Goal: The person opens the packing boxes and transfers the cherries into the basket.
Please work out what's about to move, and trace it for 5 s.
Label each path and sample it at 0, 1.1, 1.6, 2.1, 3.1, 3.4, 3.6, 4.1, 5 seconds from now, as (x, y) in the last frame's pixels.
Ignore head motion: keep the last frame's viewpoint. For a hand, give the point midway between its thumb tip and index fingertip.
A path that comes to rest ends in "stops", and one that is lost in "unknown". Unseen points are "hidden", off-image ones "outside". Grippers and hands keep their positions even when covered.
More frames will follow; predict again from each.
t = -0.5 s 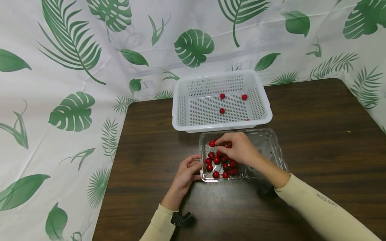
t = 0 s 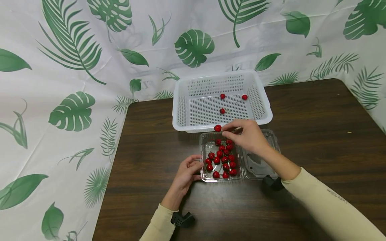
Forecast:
red cherry: (218, 128) (234, 111) hidden hidden (233, 121) stops
red cherry: (211, 155) (211, 155) (211, 155) (211, 155) (211, 156) (210, 156) (210, 156) (211, 156) (214, 140)
right hand: (225, 133) (239, 114) (240, 115) (227, 125) (211, 158) (210, 158) (211, 158) (211, 157) (216, 141)

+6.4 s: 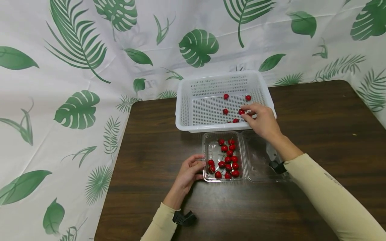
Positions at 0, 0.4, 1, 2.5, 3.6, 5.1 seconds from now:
red cherry: (241, 112) (230, 117) stops
red cherry: (211, 163) (211, 163) (211, 163) (211, 162) (214, 158) (242, 115)
right hand: (243, 112) (244, 112) (221, 146) (213, 165) (215, 158) (245, 115)

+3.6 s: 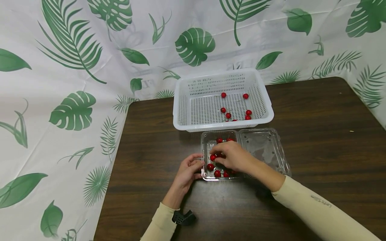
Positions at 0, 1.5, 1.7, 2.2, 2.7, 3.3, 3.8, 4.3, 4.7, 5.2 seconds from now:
red cherry: (213, 157) (240, 114) (241, 112) (242, 113) (242, 114) (232, 119) stops
right hand: (214, 158) (243, 114) (243, 113) (244, 113) (245, 113) (245, 114) (229, 128) (211, 163) (210, 169) (210, 169)

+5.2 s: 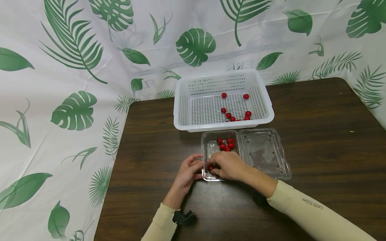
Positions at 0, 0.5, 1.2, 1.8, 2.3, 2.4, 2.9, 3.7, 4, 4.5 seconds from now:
red cherry: (210, 167) (213, 155) (234, 124) (242, 117) stops
right hand: (210, 169) (215, 157) (236, 125) (244, 118) (244, 117) (244, 117) (220, 145) (216, 174) stops

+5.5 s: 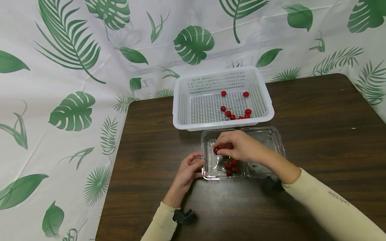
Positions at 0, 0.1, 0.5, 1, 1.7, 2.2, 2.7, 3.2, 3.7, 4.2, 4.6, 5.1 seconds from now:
red cherry: (217, 151) (219, 144) (231, 118) (239, 115) hidden hidden hidden hidden hidden hidden hidden hidden
red cherry: (226, 155) (226, 155) (226, 155) (226, 155) (226, 155) (225, 155) (223, 155) (222, 155) (222, 145) (238, 127) (246, 118) hidden
right hand: (217, 151) (220, 145) (233, 120) (241, 115) (228, 131) (222, 158) (221, 159) (217, 158) (221, 147) (236, 128) (244, 119) (246, 114)

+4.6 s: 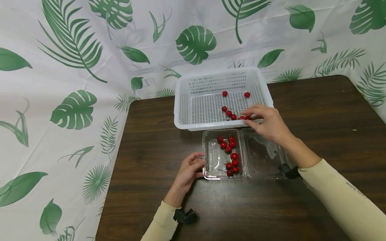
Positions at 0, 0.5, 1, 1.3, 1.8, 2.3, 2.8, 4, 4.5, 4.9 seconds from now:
red cherry: (224, 145) (224, 145) (224, 145) (224, 145) (224, 145) hidden hidden (213, 149) (219, 140) (232, 126)
red cherry: (228, 150) (228, 150) (228, 150) (228, 150) hidden hidden hidden (219, 153) (225, 143) (236, 130)
right hand: (246, 119) (247, 114) (248, 115) (241, 121) (223, 143) (221, 147) (221, 151) (213, 155) (219, 144) (231, 130)

